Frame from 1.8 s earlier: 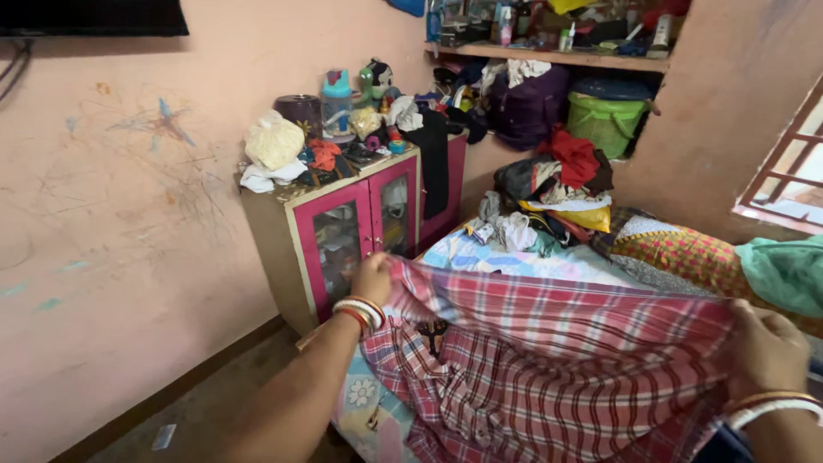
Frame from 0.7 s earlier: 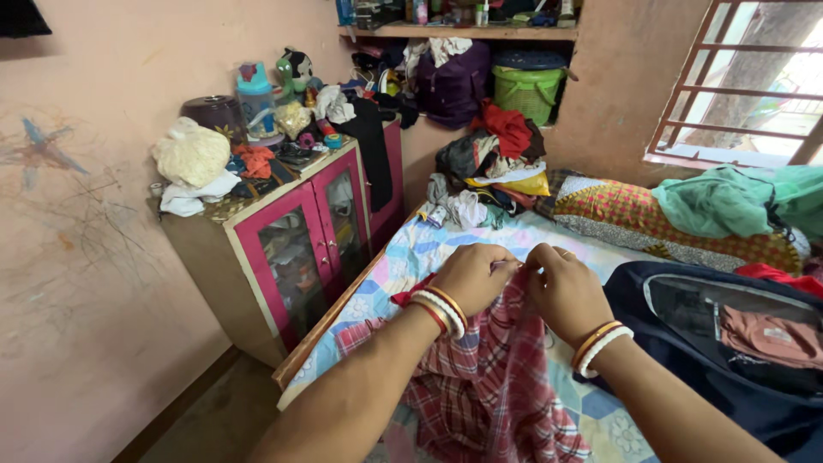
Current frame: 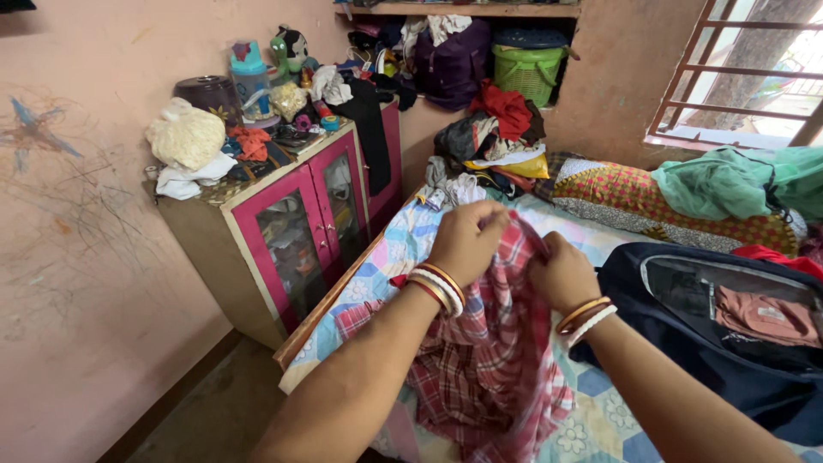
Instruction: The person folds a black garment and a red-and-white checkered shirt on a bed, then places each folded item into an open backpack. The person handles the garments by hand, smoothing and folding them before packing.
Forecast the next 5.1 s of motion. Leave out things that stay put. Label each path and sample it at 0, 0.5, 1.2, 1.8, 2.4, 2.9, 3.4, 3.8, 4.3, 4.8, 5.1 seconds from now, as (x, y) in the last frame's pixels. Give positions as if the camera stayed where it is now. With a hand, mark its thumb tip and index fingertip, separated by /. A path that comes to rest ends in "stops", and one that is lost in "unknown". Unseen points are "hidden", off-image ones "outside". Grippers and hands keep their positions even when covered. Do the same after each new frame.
red-and-white checkered cloth: (489, 341) (478, 296) (453, 321) (452, 342) (474, 261) (473, 320) (461, 356) (449, 351) (438, 317) (391, 314) (403, 314)
left hand: (507, 214)/(507, 215) (428, 156)/(431, 166) (485, 243)/(474, 207) (480, 214)/(466, 223) (324, 155)/(338, 174) (302, 188)/(319, 199) (462, 255)/(461, 263) (428, 238)/(419, 254) (313, 216)/(332, 222) (143, 195)/(172, 193) (136, 124)/(174, 133)
right hand: (535, 258)/(541, 250) (562, 244)/(571, 239) (478, 228)/(478, 220) (508, 244)/(514, 239) (585, 242)/(600, 224) (555, 205)/(555, 201) (465, 249)/(461, 245) (474, 261)/(467, 250) (550, 241)/(544, 231) (574, 239)/(573, 241) (547, 267)/(536, 282)

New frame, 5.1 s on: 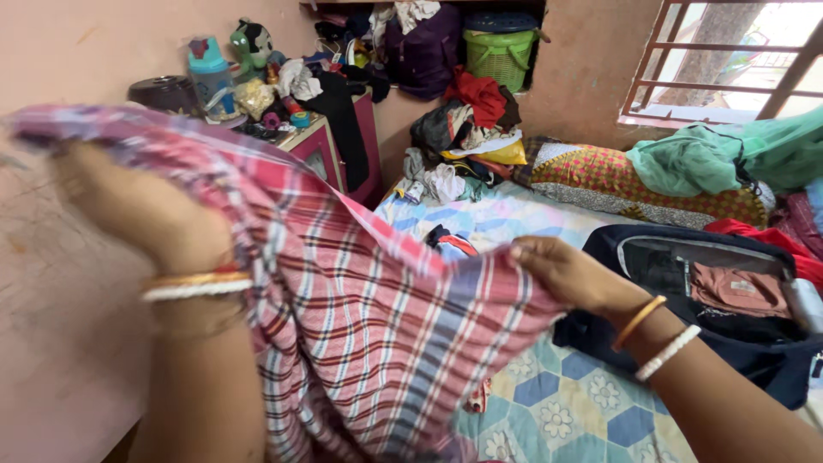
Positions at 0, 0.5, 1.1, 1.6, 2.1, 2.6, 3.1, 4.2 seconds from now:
red-and-white checkered cloth: (366, 309) (447, 340) (421, 378) (412, 377) (420, 360) (416, 362) (360, 376) (358, 366)
left hand: (59, 131)/(105, 139) (458, 146)/(452, 120) (420, 253)/(418, 242) (410, 263)/(417, 262) (416, 256)/(421, 252) (406, 273)/(413, 270) (334, 283)/(342, 284) (189, 309)/(200, 302)
right hand: (511, 252)/(503, 267) (545, 276)/(546, 283) (475, 294)/(471, 285) (453, 292)/(438, 280) (438, 265)/(434, 262) (414, 285)/(414, 287) (410, 335)/(398, 313) (407, 269)/(408, 272)

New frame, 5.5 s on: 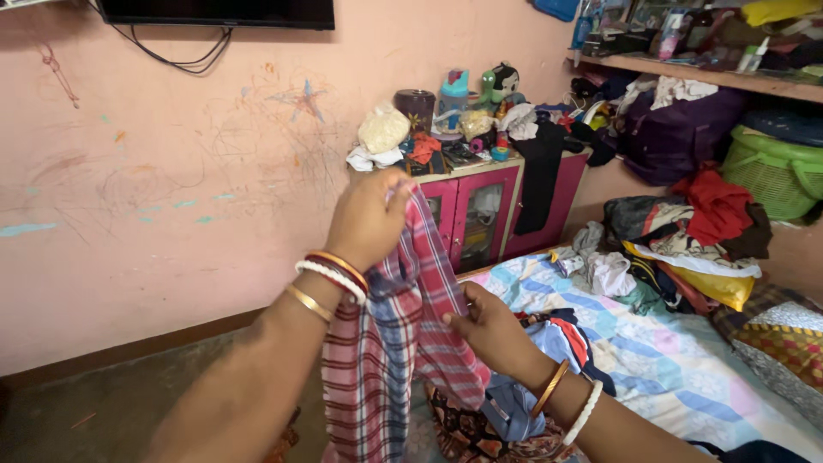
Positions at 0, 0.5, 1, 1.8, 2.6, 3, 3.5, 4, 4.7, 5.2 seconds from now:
red-and-white checkered cloth: (392, 334) (410, 313) (348, 303) (404, 343) (376, 303) (364, 300) (329, 304) (333, 310) (485, 345) (478, 363)
left hand: (408, 185)/(410, 186) (351, 128)/(354, 128) (244, 112)/(252, 119) (416, 257)/(398, 265) (352, 185)/(346, 187) (289, 192)/(276, 210) (219, 176)/(213, 198) (294, 148)/(286, 164) (482, 200)/(479, 190) (516, 252)/(514, 246)
right hand: (446, 317)/(446, 303) (492, 236)/(490, 246) (458, 281)/(460, 286) (428, 245)/(433, 254) (471, 216)/(474, 204) (503, 223)/(502, 228) (463, 224)/(460, 221) (468, 269)/(475, 273) (586, 291)/(588, 301) (525, 261)/(525, 268)

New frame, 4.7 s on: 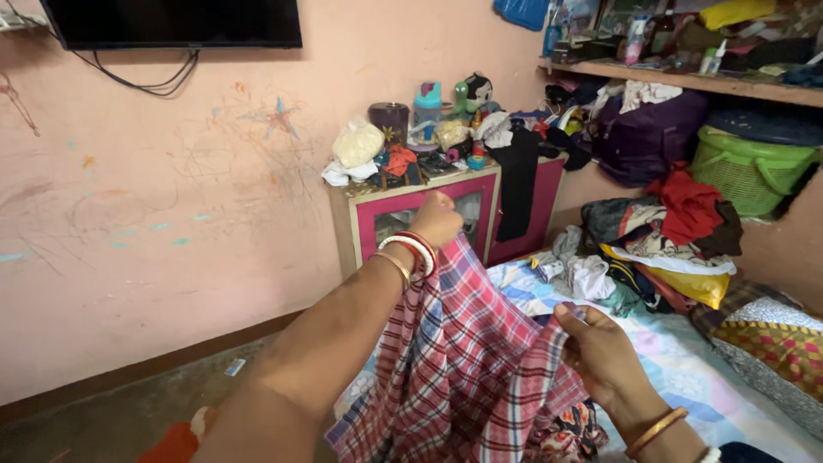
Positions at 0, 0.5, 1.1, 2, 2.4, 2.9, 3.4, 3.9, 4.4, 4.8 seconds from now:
red-and-white checkered cloth: (463, 367) (454, 388) (397, 363) (162, 308) (86, 341) (129, 329) (101, 324) (100, 305) (172, 331) (167, 341)
left hand: (454, 217)/(452, 207) (487, 270)/(486, 264) (406, 253)/(413, 243) (18, 158)/(17, 140) outside outside outside outside (104, 182)/(111, 181) (157, 199)/(164, 201)
right hand: (559, 307)/(562, 317) (496, 280)/(497, 286) (420, 285)/(437, 266) (338, 296)/(353, 294) (279, 299)/(281, 284) (264, 189)/(266, 180) (300, 184)/(309, 188) (289, 132)/(283, 127) (238, 181)/(241, 192) (184, 200)/(176, 209)

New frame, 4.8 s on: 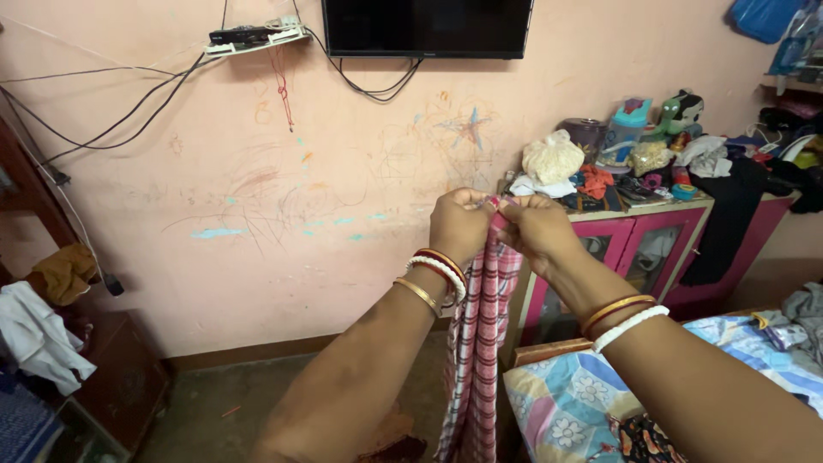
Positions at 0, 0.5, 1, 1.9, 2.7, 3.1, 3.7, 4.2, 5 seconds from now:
red-and-white checkered cloth: (482, 334) (477, 347) (472, 360) (480, 315) (566, 297) (547, 392) (545, 386) (555, 350) (546, 374)
left hand: (492, 203)/(491, 205) (482, 217)/(489, 211) (485, 246)/(501, 240) (414, 214)/(423, 204) (506, 409)/(516, 369) (544, 332)/(556, 322) (502, 298)/(511, 296) (492, 269)/(496, 258) (561, 298)/(560, 257)
right hand: (503, 205)/(501, 213) (513, 225)/(498, 214) (499, 282)/(491, 272) (554, 218)/(546, 216) (638, 85)/(641, 96) (676, 356)/(612, 343) (609, 322)/(596, 318) (647, 275)/(652, 253) (560, 315)/(580, 285)

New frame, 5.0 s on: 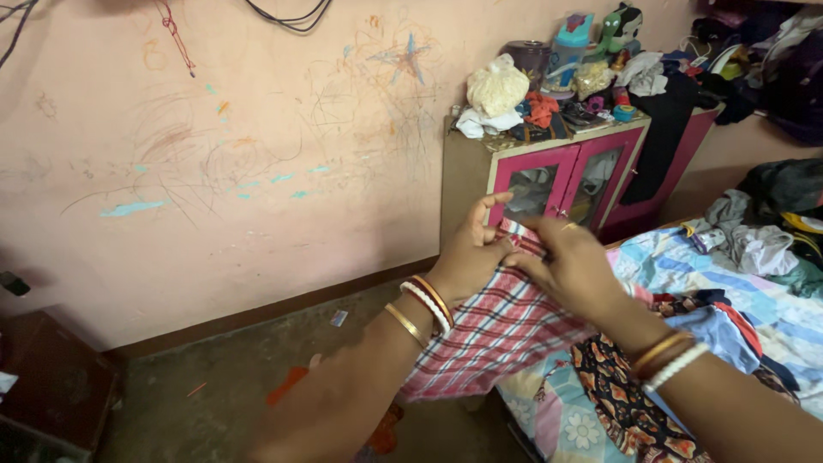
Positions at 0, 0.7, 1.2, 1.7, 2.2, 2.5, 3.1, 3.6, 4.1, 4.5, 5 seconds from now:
red-and-white checkered cloth: (502, 322) (541, 315) (574, 290) (547, 318) (517, 301) (502, 329) (498, 331) (490, 339) (510, 336) (519, 328) (531, 368)
left hand: (512, 242)/(509, 199) (475, 350)/(472, 334) (432, 301)/(434, 289) (381, 259)/(394, 250) (443, 259)/(449, 254) (473, 266)/(482, 253) (499, 280)/(503, 261) (478, 290)/(493, 272) (478, 283)/(487, 267) (470, 278)/(478, 259) (540, 318)/(538, 279)
right hand: (512, 261)/(531, 226) (547, 218)/(578, 211) (682, 192)/(698, 215) (711, 224)/(686, 232) (596, 260)/(587, 263) (541, 271)/(537, 269) (505, 308)/(497, 277) (560, 356)/(563, 317) (584, 303)/(595, 278) (564, 294)/(554, 278) (551, 300)/(553, 283)

